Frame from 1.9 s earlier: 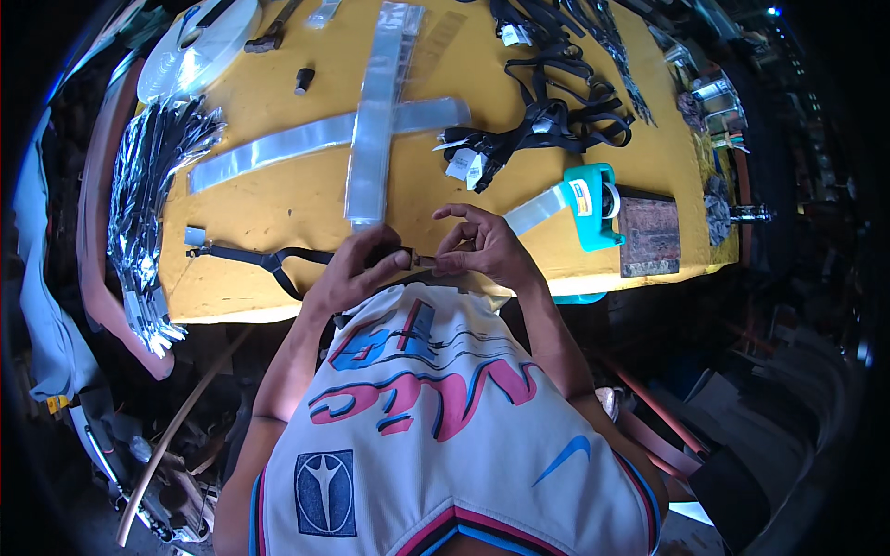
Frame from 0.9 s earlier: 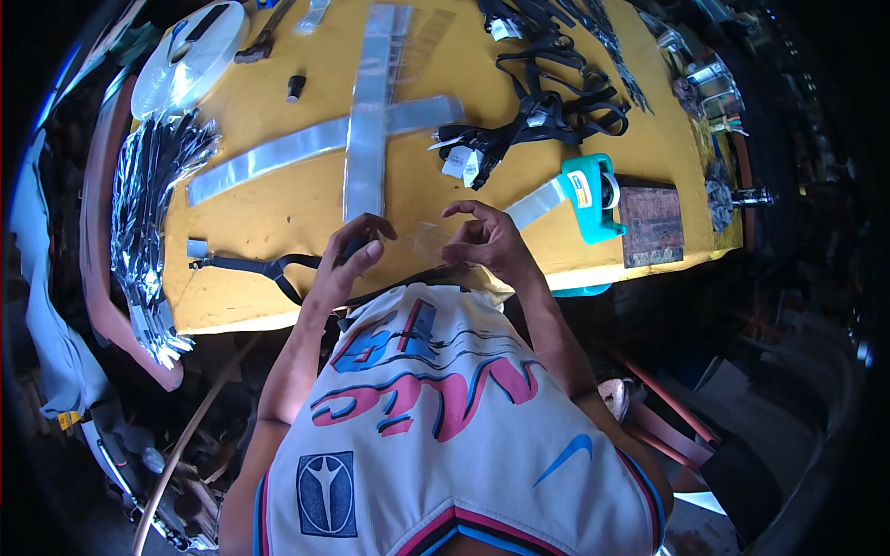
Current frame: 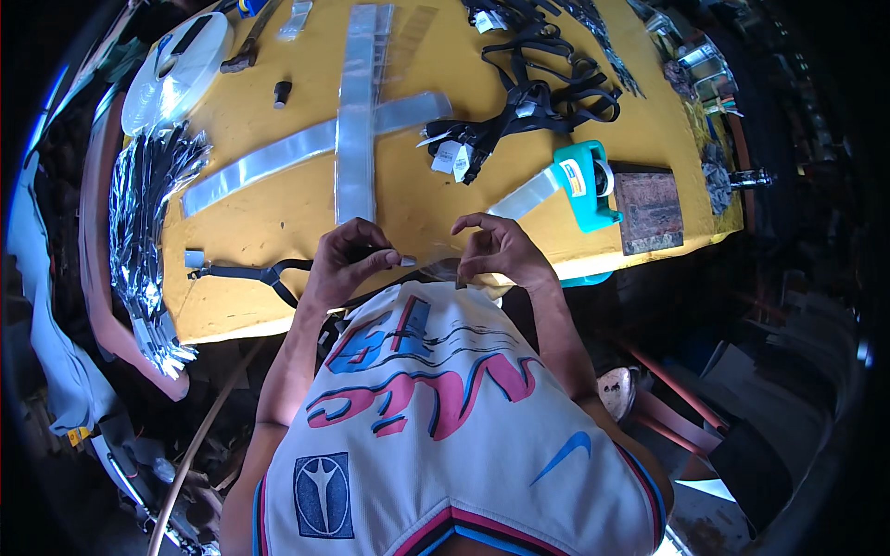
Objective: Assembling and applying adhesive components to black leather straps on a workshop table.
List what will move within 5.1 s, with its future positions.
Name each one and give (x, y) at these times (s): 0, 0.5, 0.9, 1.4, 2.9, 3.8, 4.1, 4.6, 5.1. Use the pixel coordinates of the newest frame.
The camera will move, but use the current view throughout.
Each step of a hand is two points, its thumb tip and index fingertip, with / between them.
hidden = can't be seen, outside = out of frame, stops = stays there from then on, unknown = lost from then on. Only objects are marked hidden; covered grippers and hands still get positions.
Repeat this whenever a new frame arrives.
clear plastic sleeve: (445, 264) (434, 267) (432, 259) (430, 255) (419, 272) (438, 260) (432, 264) (438, 256) (418, 273)
left hand: (393, 258)/(386, 248) (387, 255)/(381, 245) (384, 254)/(376, 246) (385, 256)/(377, 250) (393, 248)/(393, 248) (389, 260)/(386, 254) (401, 254)/(397, 253) (371, 249)/(369, 248) (367, 247)/(362, 248)
right hand: (461, 273)/(452, 235) (450, 276)/(440, 236) (447, 275)/(440, 233) (448, 265)/(444, 226) (424, 277)/(410, 238) (430, 259)/(421, 217) (416, 259)/(402, 221) (396, 257)/(380, 220) (368, 263)/(354, 211)

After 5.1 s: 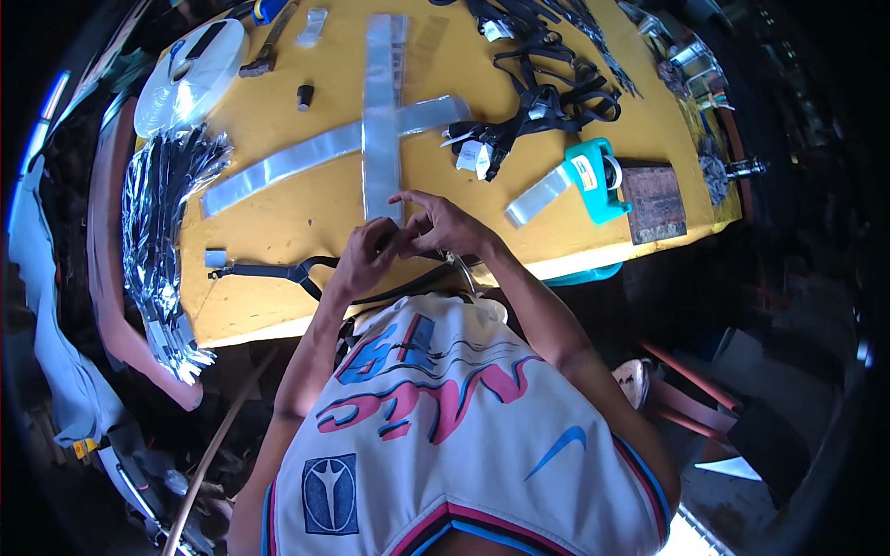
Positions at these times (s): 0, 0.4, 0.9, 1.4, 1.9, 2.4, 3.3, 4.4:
black Y-shaped leather strap: (325, 261) (384, 234) (381, 230) (361, 230) (344, 222) (344, 220) (300, 271) (315, 263)
clear plastic sleeve: (453, 261) (472, 242) (485, 219) (442, 221) (488, 203) (467, 198) (448, 227) (447, 244)
left hand: (404, 238)/(397, 239) (375, 224)/(368, 236) (363, 223)/(360, 239) (345, 221)/(339, 237) (326, 213)/(321, 230) (329, 217)/(323, 231) (382, 224)/(382, 231) (380, 247)/(381, 244)
right hand: (405, 252)/(389, 204) (504, 264)/(493, 240) (592, 232)/(583, 191) (460, 228)/(447, 201) (596, 201)/(583, 199) (567, 186)/(560, 177) (399, 228)/(376, 201) (421, 241)/(409, 215)

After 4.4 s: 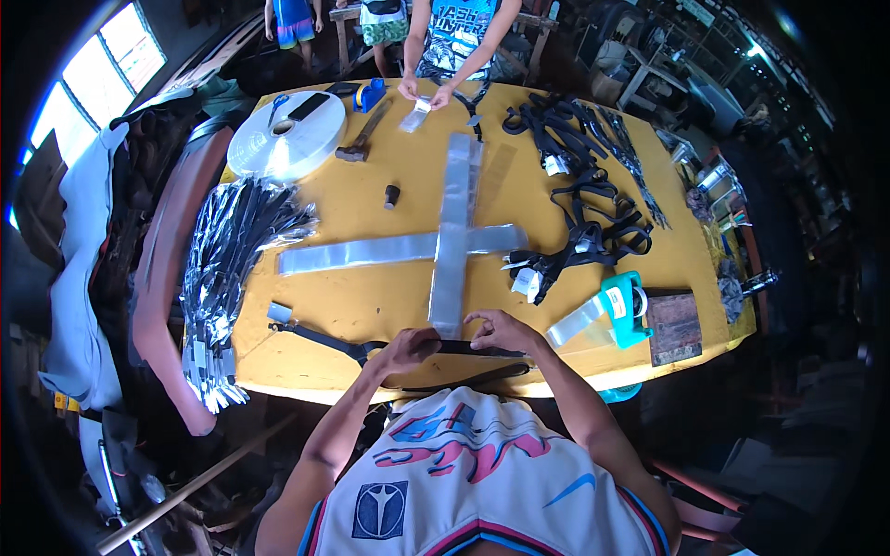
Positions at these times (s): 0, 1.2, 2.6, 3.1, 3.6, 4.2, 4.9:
black Y-shaped leather strap: (375, 346) (351, 350) (401, 332) (373, 314) (380, 319) (349, 301) (347, 304)
clear plastic sleeve: (494, 353) (483, 353) (467, 346) (439, 333) (431, 327) (405, 320) (450, 322)
left hand: (437, 346)/(437, 344) (414, 337)/(416, 337) (392, 331)/(390, 332) (361, 312)/(360, 314) (378, 320)/(374, 320) (339, 295)/(337, 299) (320, 294)/(319, 294)
right hand: (472, 347)/(465, 323) (435, 338)/(431, 318) (432, 341)/(428, 319) (395, 320)/(395, 291) (399, 317)/(399, 291) (437, 335)/(443, 304) (513, 334)/(498, 350)

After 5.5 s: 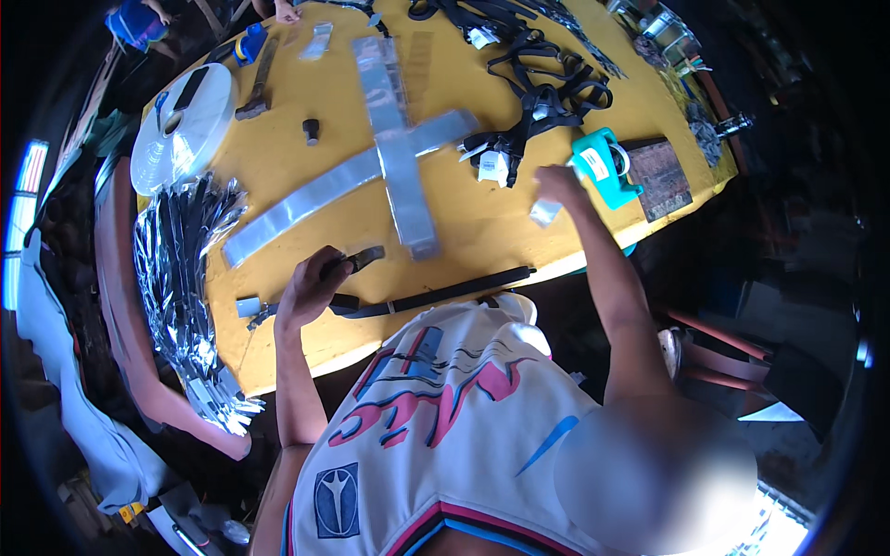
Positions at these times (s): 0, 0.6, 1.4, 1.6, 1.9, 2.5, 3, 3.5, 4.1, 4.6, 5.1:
black Y-shaped leather strap: (342, 278) (350, 273) (349, 269) (347, 266) (351, 264) (335, 272) (321, 269) (312, 289) (283, 296) (260, 289) (275, 291)
clear plastic sleeve: (375, 254) (417, 250) (406, 261) (407, 256) (411, 255) (380, 261) (378, 257) (369, 273) (327, 279) (320, 272) (338, 290)
left hand: (346, 266)/(341, 266) (347, 276)/(346, 276) (348, 268)/(345, 268) (341, 266)/(344, 259) (339, 266)/(332, 235) (320, 266)/(302, 224) (312, 268)/(307, 276) (303, 285)/(302, 292) (276, 284)/(279, 290) (228, 293)/(237, 298) (213, 313)/(202, 290)
right hand: (543, 191)/(542, 185) (390, 251)/(372, 232) (368, 265)/(350, 238) (378, 255)/(358, 226) (374, 259)/(355, 230) (335, 264)/(312, 228) (345, 258)/(325, 216) (329, 284)/(306, 242) (277, 292)/(254, 235) (310, 297)/(294, 275) (399, 290)/(378, 261)

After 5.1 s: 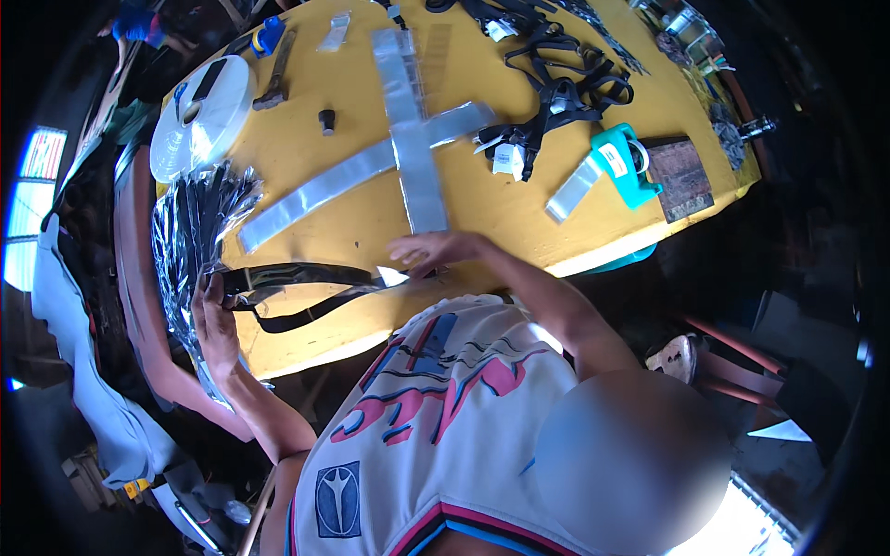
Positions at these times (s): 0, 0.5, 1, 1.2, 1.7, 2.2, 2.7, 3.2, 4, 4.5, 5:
black Y-shaped leather strap: (285, 275) (272, 283) (335, 256) (363, 250) (340, 269) (317, 279) (304, 275) (312, 281) (293, 284) (292, 289) (298, 295)
clear plastic sleeve: (348, 277) (326, 278) (418, 235) (445, 229) (403, 251) (392, 251) (379, 256) (383, 261) (374, 259) (365, 270) (362, 279)
left hand: (224, 294)/(213, 272) (202, 313)/(198, 294) (270, 282)/(275, 283) (304, 272)/(304, 272) (330, 264)/(325, 267) (305, 287)/(304, 282) (299, 280)/(299, 278) (306, 284)/(306, 282) (282, 282)/(283, 282) (285, 279)/(283, 274) (281, 276)/(272, 256)
right hand: (409, 279)/(392, 250) (363, 303)/(346, 275) (511, 217)/(510, 222) (553, 208)/(551, 207) (343, 270)/(321, 239) (371, 259)/(349, 238) (343, 272)/(317, 241) (337, 276)/(312, 246) (336, 271)/(311, 240) (321, 284)/(289, 240) (333, 294)/(288, 247)

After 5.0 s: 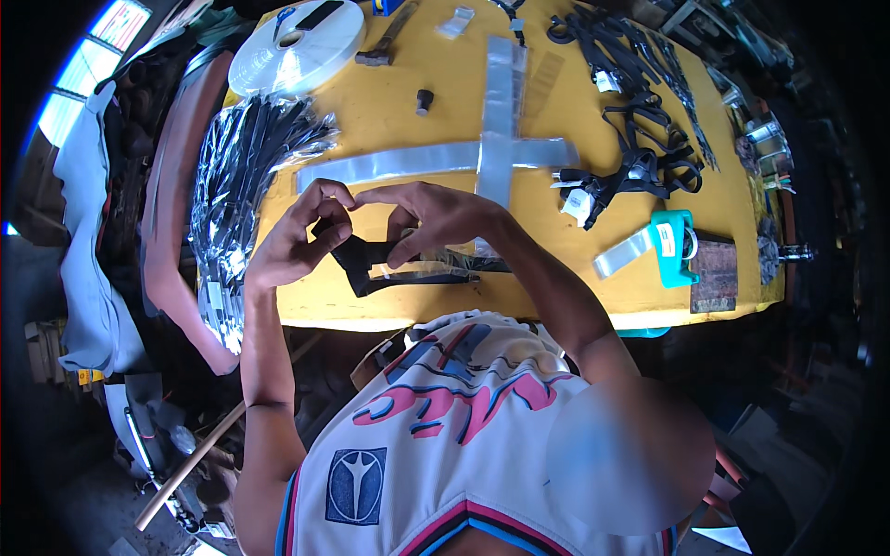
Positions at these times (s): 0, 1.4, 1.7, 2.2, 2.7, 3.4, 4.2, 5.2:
black Y-shaped leather strap: (356, 256) (387, 270) (410, 293) (403, 284) (415, 279) (439, 277) stops
clear plastic sleeve: (424, 264) (429, 242) (453, 246) (450, 246) (468, 253) (474, 248) (474, 251) (465, 254)
left hand: (345, 231)/(347, 207) (327, 228)/(316, 237) (339, 238)/(330, 245) (351, 246)/(342, 250) (319, 249)/(301, 259) (314, 261)/(301, 251) (305, 262)/(287, 253) (436, 306)/(417, 301)
right hand: (393, 268)/(360, 205) (471, 293)/(460, 274) (517, 297)/(519, 265) (533, 278)/(522, 249) (562, 284)/(549, 256) (550, 293)/(567, 270) (574, 298)/(573, 284) (578, 213)/(578, 207)

